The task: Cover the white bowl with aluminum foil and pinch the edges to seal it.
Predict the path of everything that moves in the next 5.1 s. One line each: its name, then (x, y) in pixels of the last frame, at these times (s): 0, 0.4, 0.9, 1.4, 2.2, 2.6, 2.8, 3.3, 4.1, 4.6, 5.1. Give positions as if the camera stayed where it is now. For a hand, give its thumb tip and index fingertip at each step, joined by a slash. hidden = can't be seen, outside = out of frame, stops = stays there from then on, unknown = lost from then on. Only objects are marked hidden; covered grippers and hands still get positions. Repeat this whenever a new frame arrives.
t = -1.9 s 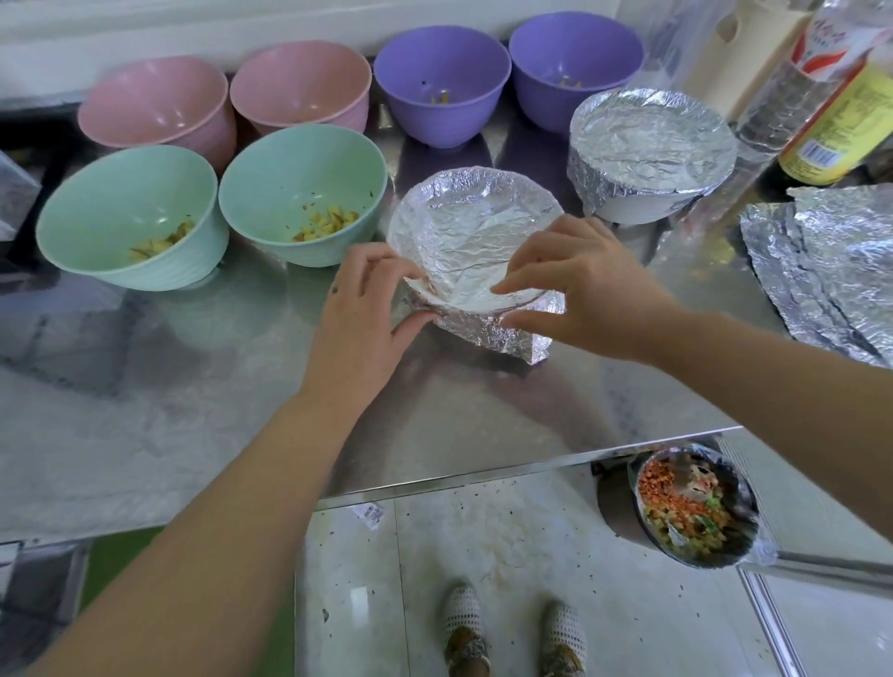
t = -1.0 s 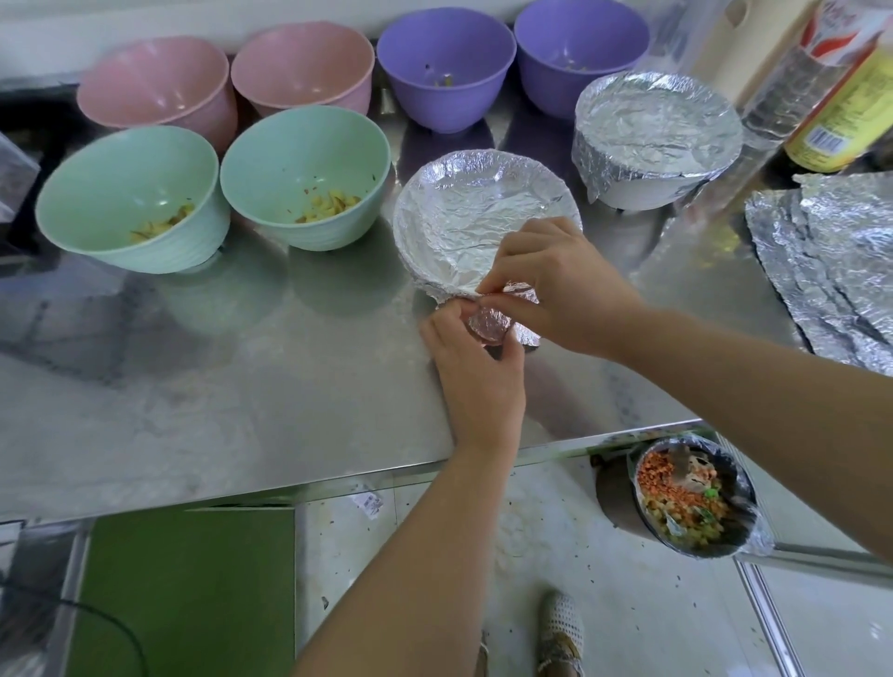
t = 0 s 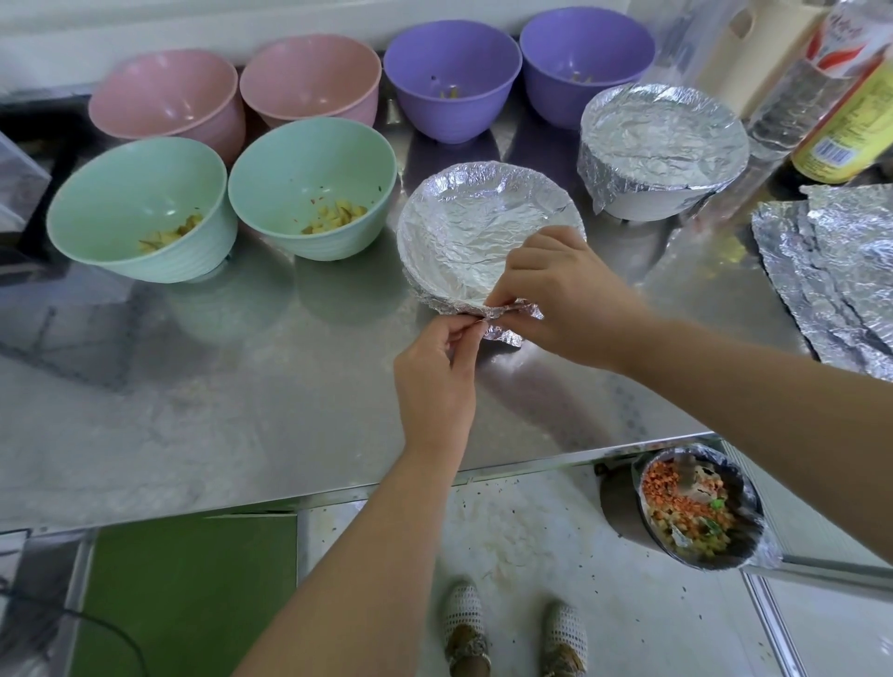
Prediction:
foil-covered white bowl: (490, 243) (489, 243) (488, 241) (489, 241) (487, 246) (493, 247) (492, 247) (494, 247) (502, 243) stops
left hand: (476, 324)/(476, 322) (479, 318)/(459, 292) (480, 312)/(461, 299) (468, 311)/(452, 296) (444, 341)/(430, 337) (464, 340)/(465, 321) (451, 315)/(465, 296) (397, 280)/(446, 268) (424, 284)/(450, 277) (511, 331)/(493, 323) (496, 333)/(507, 317)
right hand: (488, 318)/(496, 310) (488, 318)/(491, 313) (480, 307)/(495, 312) (509, 309)/(518, 303) (458, 324)/(473, 318) (482, 326)/(476, 321) (483, 328)/(479, 321) (483, 328)/(478, 322) (473, 322)/(470, 315) (514, 318)/(513, 314) (517, 314)/(522, 314)

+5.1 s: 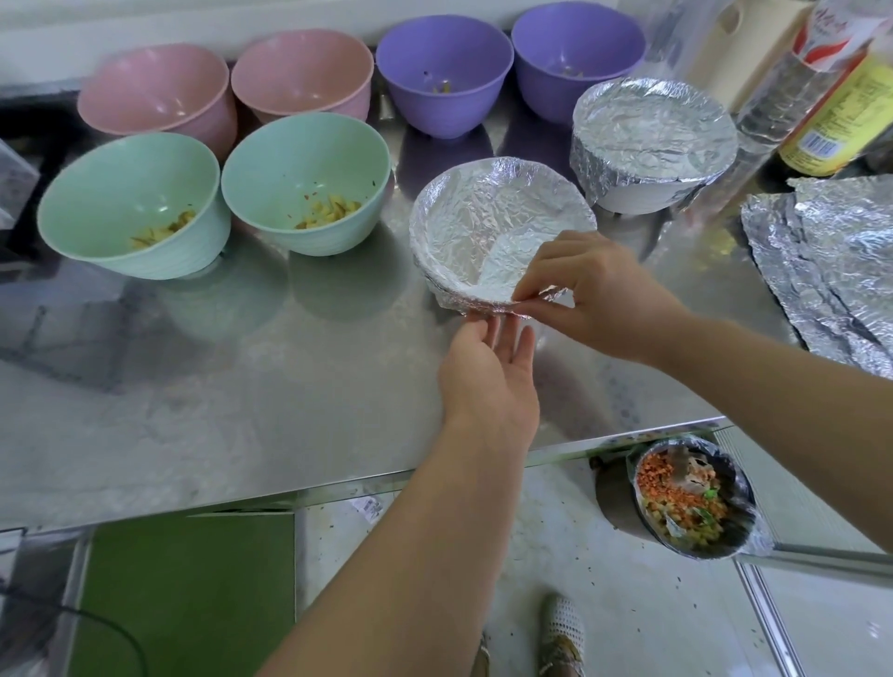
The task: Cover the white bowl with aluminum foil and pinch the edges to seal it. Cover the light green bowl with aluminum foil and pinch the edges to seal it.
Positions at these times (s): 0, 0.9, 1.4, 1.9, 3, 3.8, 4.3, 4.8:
foil-covered white bowl: (502, 236) (509, 235) (514, 234) (511, 233) (513, 234) (506, 186) (479, 163) (480, 154)
left hand: (491, 326)/(501, 310) (519, 317)/(515, 317) (503, 315)/(489, 316) (487, 278)/(461, 249) (453, 266)/(425, 236) (448, 232)/(436, 181) (424, 216)/(419, 171) (320, 170)/(332, 153)
right hand: (512, 306)/(517, 307) (534, 307)/(528, 301) (518, 313)/(517, 303) (543, 269)/(572, 200) (586, 175)/(593, 148) (575, 225)/(562, 189) (541, 200)/(529, 176) (456, 145)/(450, 130)

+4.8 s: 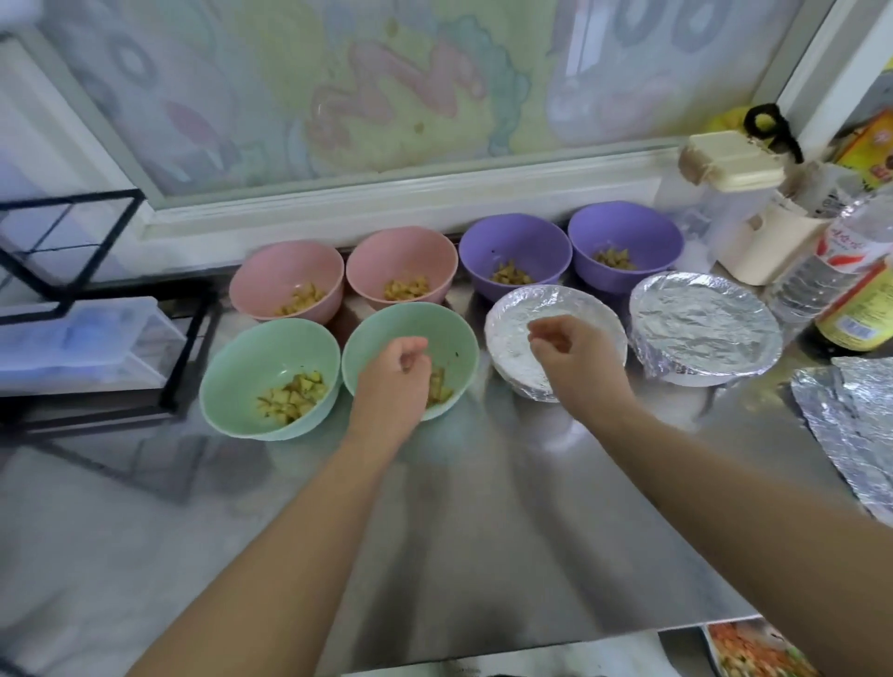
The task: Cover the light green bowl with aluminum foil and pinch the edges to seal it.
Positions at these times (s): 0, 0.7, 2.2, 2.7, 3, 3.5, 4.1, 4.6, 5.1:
light green bowl: (412, 357) (409, 372) (553, 490) stops
aluminum foil sheet: (868, 416) (868, 416) (868, 416) (868, 416) outside outside (739, 315) outside (825, 417)
left hand: (424, 362)/(432, 345) (407, 425)/(409, 427) (802, 492)/(799, 489) (873, 474)/(867, 476) (867, 481)/(860, 484) (867, 472)/(869, 472) (795, 357)/(808, 383) (889, 409)/outside (853, 433)/(815, 416)
right hand: (536, 345)/(530, 329) (460, 395)/(466, 400) (870, 465)/(855, 454) outside outside outside (883, 403)/(870, 404) outside outside

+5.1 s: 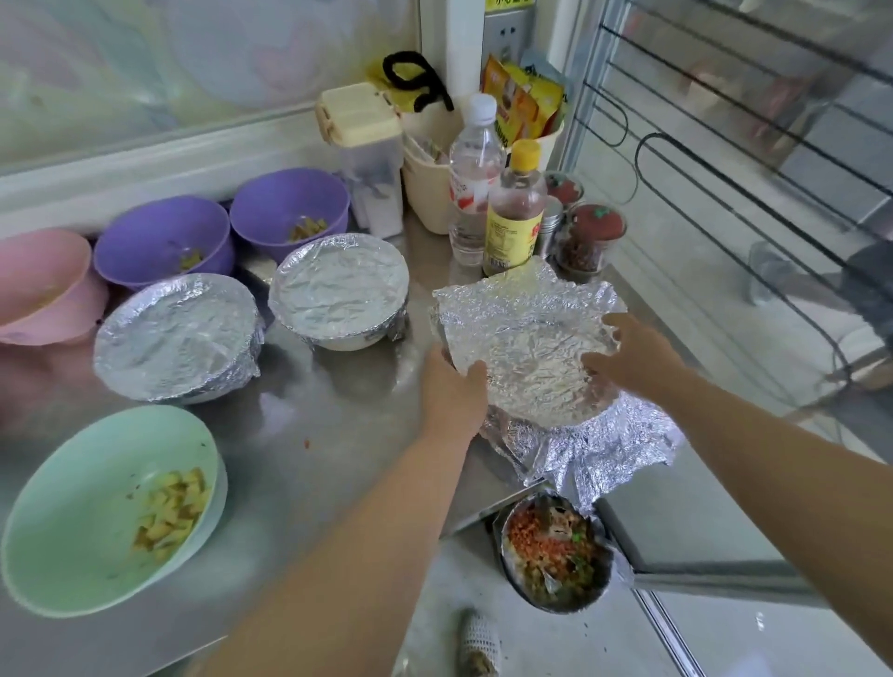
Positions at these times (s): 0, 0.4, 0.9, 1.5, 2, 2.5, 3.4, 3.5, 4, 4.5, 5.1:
aluminum foil sheet: (532, 343) (539, 342) (516, 288) outside outside (136, 517) (128, 498) (115, 508) (25, 562) (6, 574) (4, 580)
left hand: (481, 364)/(464, 354) (494, 384)/(464, 356) (475, 343)/(465, 311) outside outside (24, 533)/(3, 501) (37, 504)/(34, 495) (15, 517)/(22, 506) outside (29, 566)/(46, 484) (17, 570)/(33, 481)
right hand: (585, 362)/(603, 321) (599, 331)/(599, 295) (599, 259)/(588, 248) (133, 324)/(139, 350) (77, 435)/(118, 416) (213, 438)/(236, 425) (231, 407)/(254, 421) (220, 416)/(253, 424) (153, 438)/(211, 404) (16, 556)/(65, 462) (12, 562)/(70, 461)

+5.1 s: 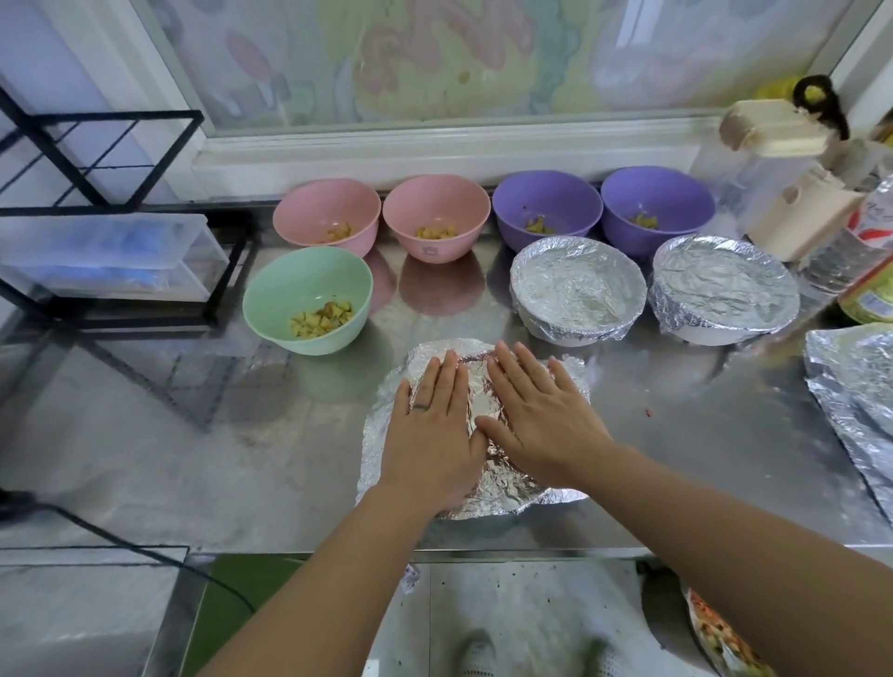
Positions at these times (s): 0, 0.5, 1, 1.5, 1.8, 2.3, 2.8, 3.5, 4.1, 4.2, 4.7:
left hand: (482, 422)/(463, 361) (472, 409)/(460, 365) (464, 378)/(460, 351) (450, 369)/(449, 348) (488, 414)/(436, 366) (513, 480)/(449, 370) (510, 511)/(458, 374) (499, 512)/(466, 390) (485, 420)/(463, 373) (476, 426)/(455, 387) (434, 421)/(414, 382)
right hand: (480, 415)/(491, 355) (482, 395)/(488, 352) (476, 394)/(483, 350) (483, 378)/(489, 333) (498, 393)/(513, 346) (491, 430)/(502, 365) (500, 502)/(498, 384) (501, 511)/(490, 387) (501, 403)/(506, 354) (493, 401)/(491, 366) (538, 388)/(531, 358)

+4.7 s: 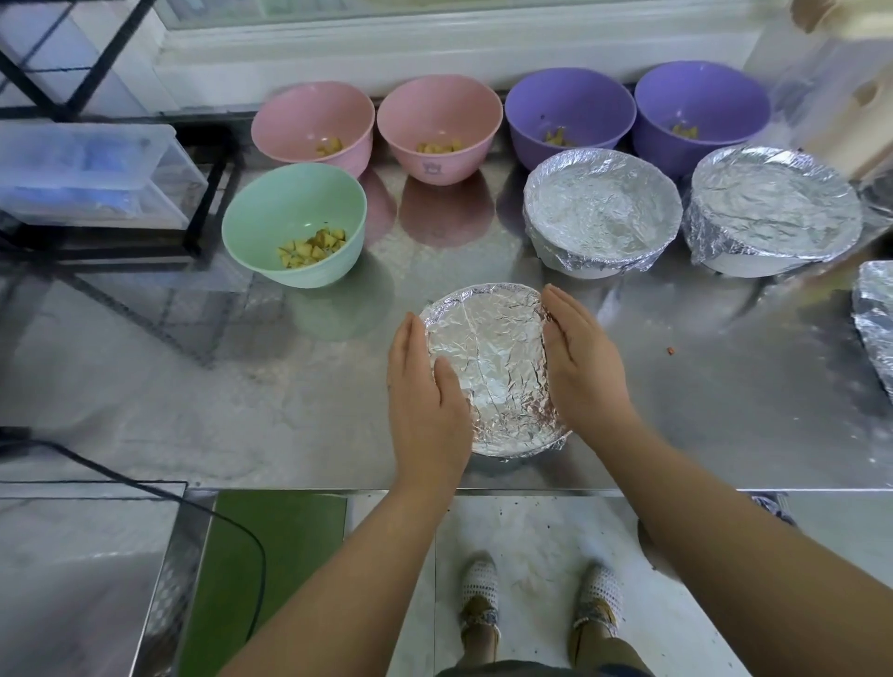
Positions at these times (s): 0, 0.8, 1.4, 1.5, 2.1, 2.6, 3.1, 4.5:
light green bowl: (494, 388) (493, 385) (494, 385) (493, 386) (489, 387) (489, 385) (490, 382) (488, 340)
aluminum foil sheet: (493, 368) (492, 368) (492, 371) (492, 372) (485, 372) (488, 370) (487, 367) (488, 319)
left hand: (436, 360)/(414, 318) (393, 328)/(387, 295) (459, 318)/(448, 286) (449, 309)/(445, 285) (436, 293)/(440, 335) (480, 301)/(489, 277) (443, 277)/(449, 284) (463, 374)/(469, 328)
right hand: (550, 326)/(544, 293) (543, 309)/(539, 275) (515, 322)/(511, 285) (514, 322)/(512, 284) (506, 331)/(516, 285) (505, 332)/(515, 295) (504, 329)/(517, 278) (497, 389)/(488, 330)

